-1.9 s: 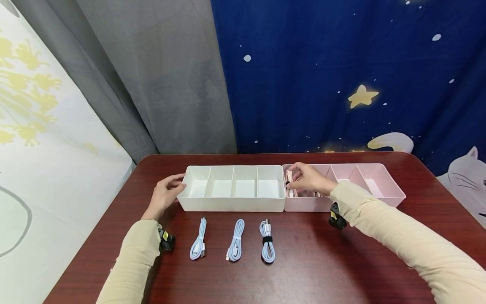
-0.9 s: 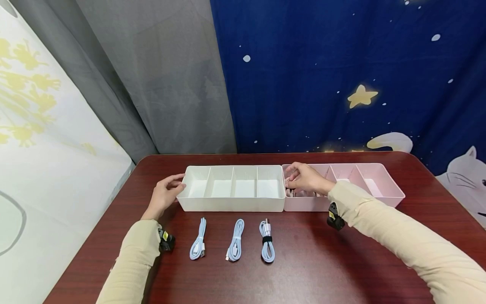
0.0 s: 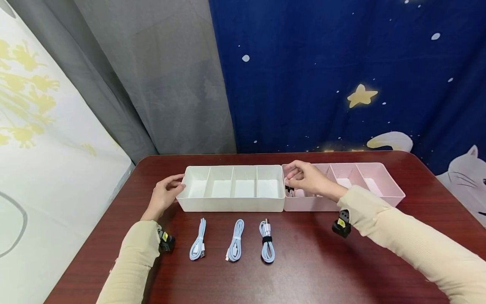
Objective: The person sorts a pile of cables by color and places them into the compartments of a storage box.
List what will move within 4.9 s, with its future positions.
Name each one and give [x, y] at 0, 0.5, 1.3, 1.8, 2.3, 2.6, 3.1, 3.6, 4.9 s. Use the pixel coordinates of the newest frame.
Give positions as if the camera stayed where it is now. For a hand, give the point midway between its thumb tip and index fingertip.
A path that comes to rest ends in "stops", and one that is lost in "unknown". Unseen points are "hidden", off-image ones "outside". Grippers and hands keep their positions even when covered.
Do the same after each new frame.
right hand: [282, 177] [278, 183] [274, 198] [270, 205] [267, 213] [266, 218] [266, 226] [266, 227] [265, 230]

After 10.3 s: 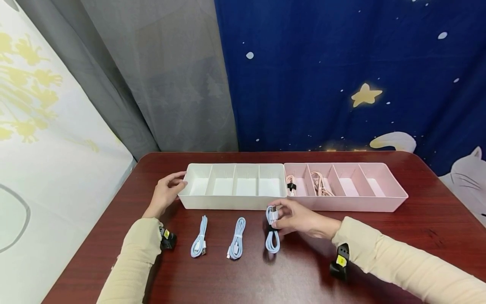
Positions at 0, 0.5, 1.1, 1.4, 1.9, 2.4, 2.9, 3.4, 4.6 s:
coiled light blue cable with black strap: [272, 229] [271, 223] [272, 214] [272, 208] [271, 200] [267, 193] [266, 184] [268, 178] [266, 176]
right hand: [266, 218] [265, 211] [265, 202] [266, 196] [265, 187] [261, 181] [259, 174] [263, 167] [260, 165]

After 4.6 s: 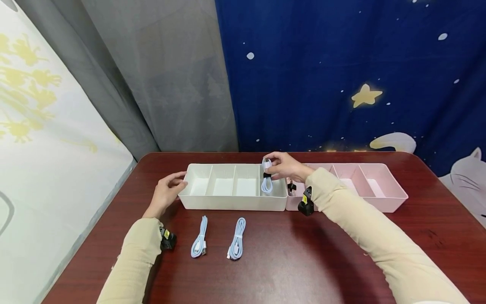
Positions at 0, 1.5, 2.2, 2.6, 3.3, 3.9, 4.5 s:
coiled light blue cable with black strap: [267, 177] [265, 182] [264, 183] [264, 184] [267, 184] [267, 184] [276, 187]
right hand: [260, 166] [258, 174] [257, 175] [257, 175] [260, 174] [262, 173] [265, 171]

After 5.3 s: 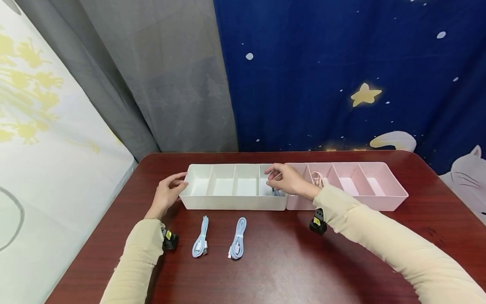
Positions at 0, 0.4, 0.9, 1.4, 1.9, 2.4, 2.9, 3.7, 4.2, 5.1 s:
right hand: [262, 179] [254, 188] [247, 202] [241, 216] [237, 224] [238, 225] [237, 224] [236, 225] [235, 226] [234, 229]

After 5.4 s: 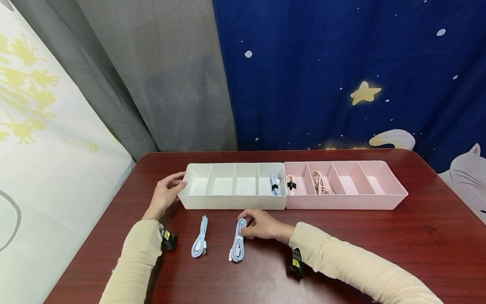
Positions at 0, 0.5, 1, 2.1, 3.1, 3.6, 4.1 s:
coiled light blue cable with white tie: [238, 239] [238, 240] [238, 240] [239, 239] [250, 229] [250, 225] [253, 215]
right hand: [234, 229] [234, 228] [233, 228] [233, 228] [244, 217] [244, 212] [247, 203]

